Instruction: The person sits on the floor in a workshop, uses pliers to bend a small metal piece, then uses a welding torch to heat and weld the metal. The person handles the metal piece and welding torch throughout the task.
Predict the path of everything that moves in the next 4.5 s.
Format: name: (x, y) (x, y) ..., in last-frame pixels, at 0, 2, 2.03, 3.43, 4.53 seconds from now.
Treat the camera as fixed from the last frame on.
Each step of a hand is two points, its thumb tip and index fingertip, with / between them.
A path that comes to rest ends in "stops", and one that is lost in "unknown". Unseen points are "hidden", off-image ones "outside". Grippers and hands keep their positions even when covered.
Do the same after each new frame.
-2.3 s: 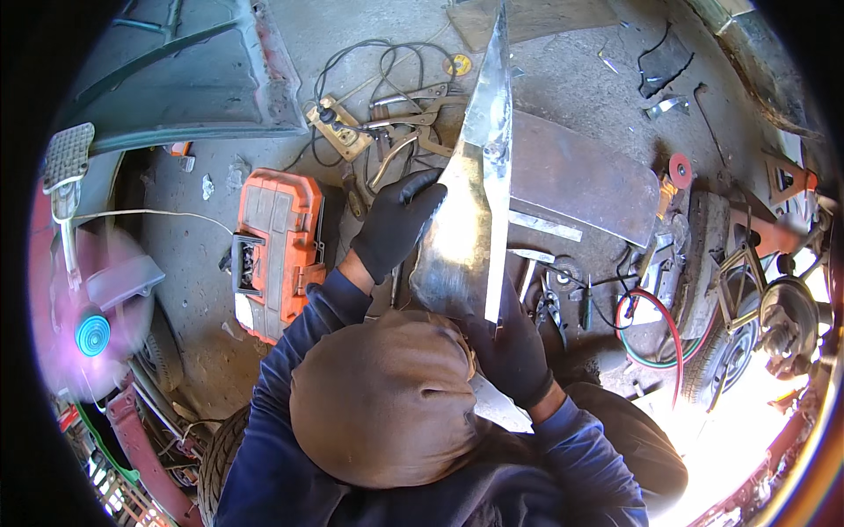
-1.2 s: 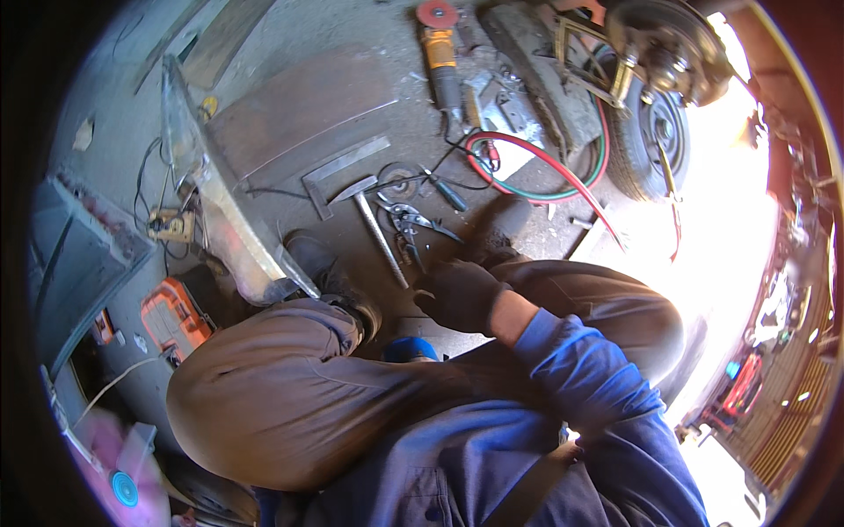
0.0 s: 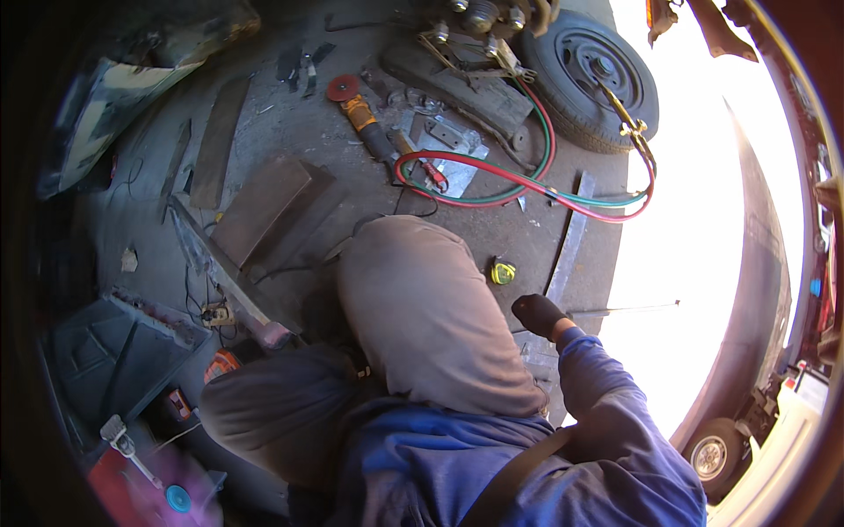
small tapered metal strip: (310, 75) (310, 75) (310, 75) (322, 63) (193, 376)
left hand: (160, 411)/(154, 398) (222, 338)/(222, 327) (221, 337)/(223, 327) (233, 338)/(238, 331) (202, 404)/(161, 348)
right hand: (514, 311)/(519, 314) (331, 105)/(326, 93) (331, 104)/(325, 92) (324, 100)/(320, 85) (150, 361)/(164, 228)

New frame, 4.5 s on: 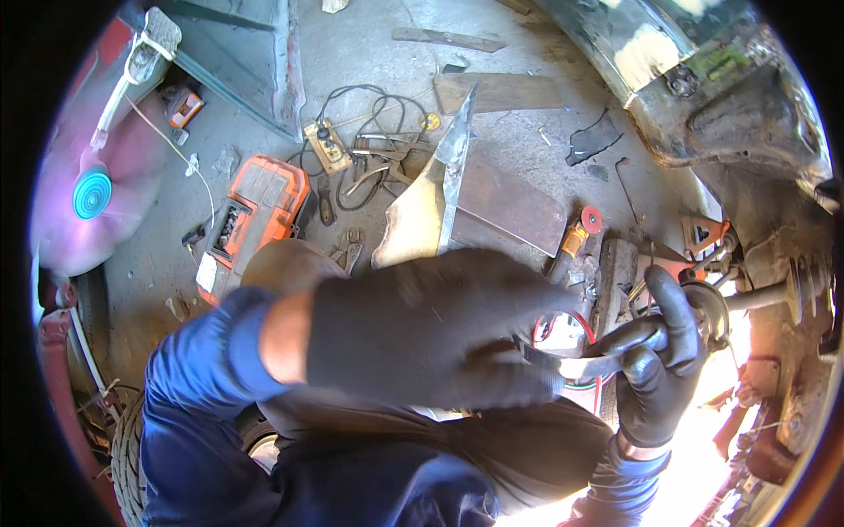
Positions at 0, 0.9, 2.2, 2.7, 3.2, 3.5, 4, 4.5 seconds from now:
small tapered metal strip: (580, 366) (554, 274) (428, 191) (543, 260) (521, 269) (535, 259) (532, 248) (425, 194)
left hand: (525, 369)/(564, 284) (519, 309)/(525, 283) (421, 198)/(421, 195) (496, 305)/(512, 277) (474, 292)/(469, 250) (483, 306)/(492, 272) (491, 298)/(487, 268) (415, 202)/(413, 206)
right hand: (646, 362)/(649, 268) (563, 276)/(562, 280) (531, 305)/(535, 275) (550, 281)/(533, 259) (511, 321)/(526, 276) (550, 263)/(535, 257) (548, 237)/(539, 246) (556, 234)/(561, 212)

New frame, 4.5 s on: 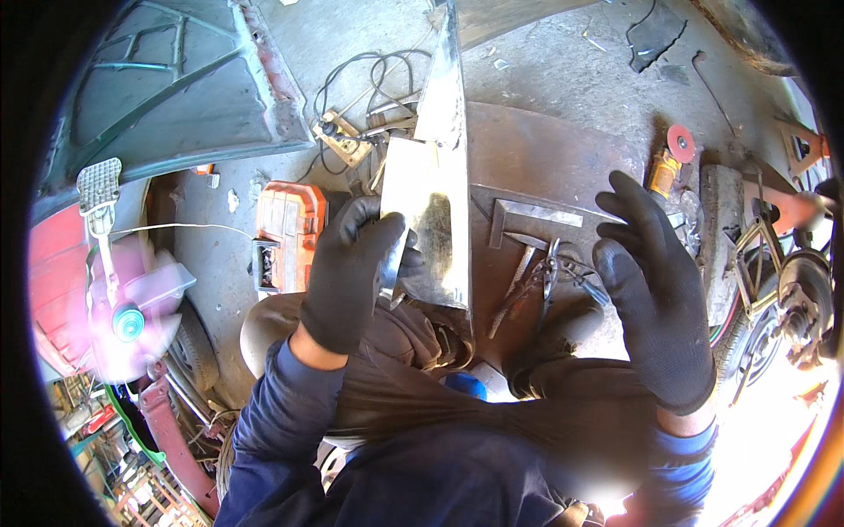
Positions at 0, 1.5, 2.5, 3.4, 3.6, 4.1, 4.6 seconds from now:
small tapered metal strip: (400, 211) (425, 201) (427, 203) (427, 183) (427, 181) (424, 175) (422, 174)
left hand: (399, 219)/(407, 216) (424, 223)/(428, 191) (431, 211)/(435, 199) (448, 191)/(449, 199) (450, 190)/(448, 198) (449, 189)/(444, 192) (447, 188)/(442, 191)
right hand: (601, 251)/(619, 183) (571, 309)/(592, 239) (569, 309)/(588, 236) (456, 318)/(476, 255) (454, 317)/(475, 251) (449, 314)/(468, 251) (451, 314)/(468, 257)

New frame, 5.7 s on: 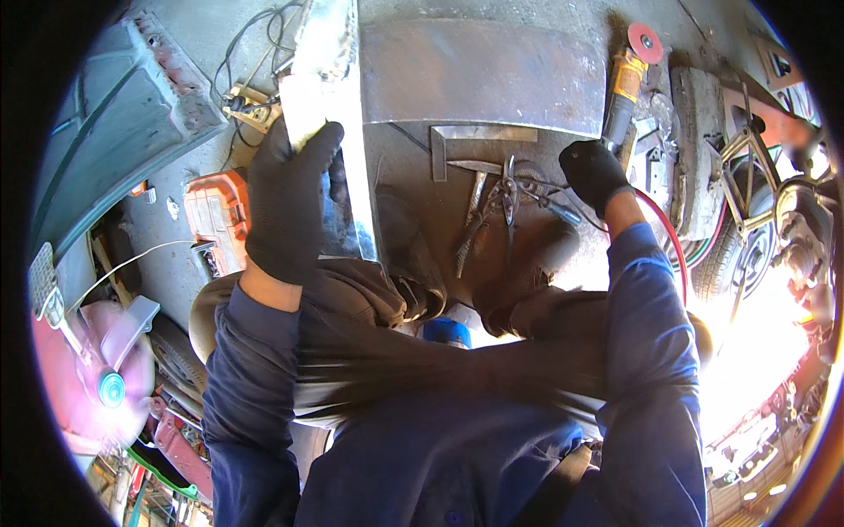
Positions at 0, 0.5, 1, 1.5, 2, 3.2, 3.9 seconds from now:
dark-handled scribing screwdriver: (559, 209) (540, 211) (515, 213) (406, 129) (351, 89) (313, 70) (300, 76)
right hand: (567, 166)/(568, 165) (551, 202)/(554, 202) (522, 220)/(524, 189) (419, 79)/(419, 81) (371, 87)/(351, 29) (374, 78)/(366, 60) (377, 76)/(364, 67)

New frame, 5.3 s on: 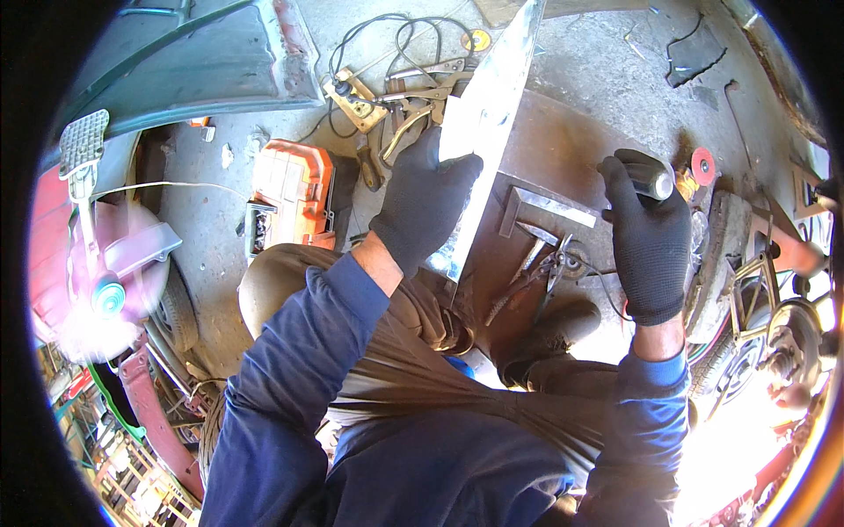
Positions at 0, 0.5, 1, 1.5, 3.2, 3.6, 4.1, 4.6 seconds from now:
large pointed sheet-metal panel: (485, 138) (488, 139) (486, 136) (487, 139) (506, 85) stops
small tapered metal strip: (458, 142) (459, 140) (459, 139) (460, 140) (649, 232) (675, 253) (663, 367) (667, 307)
dark-handled scribing screwdriver: (641, 174) (562, 167) (537, 157) (534, 180) (591, 306) stops
tin snips: (557, 266) (557, 266) (557, 266) (557, 266) (557, 266) (550, 281) (664, 470) (697, 460)
left hand: (475, 161)/(470, 164) (477, 159)/(477, 158) (476, 161)/(477, 157) (479, 159)/(479, 148) (625, 291)/(666, 240) (641, 329)/(678, 259) (663, 407)/(681, 350) (692, 343)/(692, 282)
right hand: (615, 169)/(612, 163) (536, 174)/(538, 130) (517, 164)/(517, 132) (513, 186)/(511, 155) (515, 269)/(546, 278) (522, 283)/(535, 269) (613, 439)/(661, 381) (628, 425)/(675, 355)

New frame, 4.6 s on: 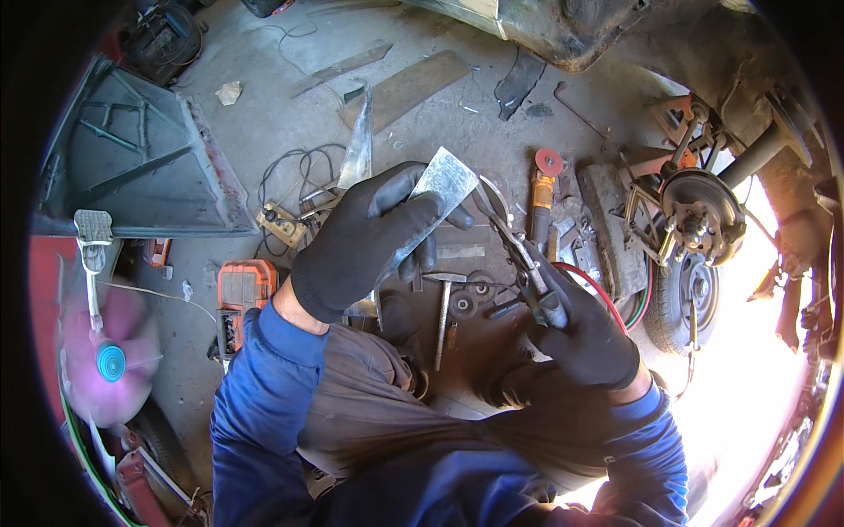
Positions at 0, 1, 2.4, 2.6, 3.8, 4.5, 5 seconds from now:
small tapered metal strip: (433, 202) (451, 206) (460, 220) (461, 221) (440, 234) (437, 226) (421, 204)
tin snips: (521, 253) (524, 260) (524, 269) (527, 271) (557, 226) (548, 232) (512, 267)
left hand: (444, 200)/(457, 190) (460, 207)/(468, 203) (470, 226)/(482, 220) (469, 228)/(481, 220) (439, 211)/(463, 202) (435, 208)/(451, 196) (415, 181)/(427, 168)
right hand: (540, 334)/(526, 258) (551, 338)/(535, 252) (542, 329)/(530, 267) (547, 325)/(533, 271) (550, 312)/(549, 294) (542, 320)/(544, 295) (534, 338)/(524, 278)

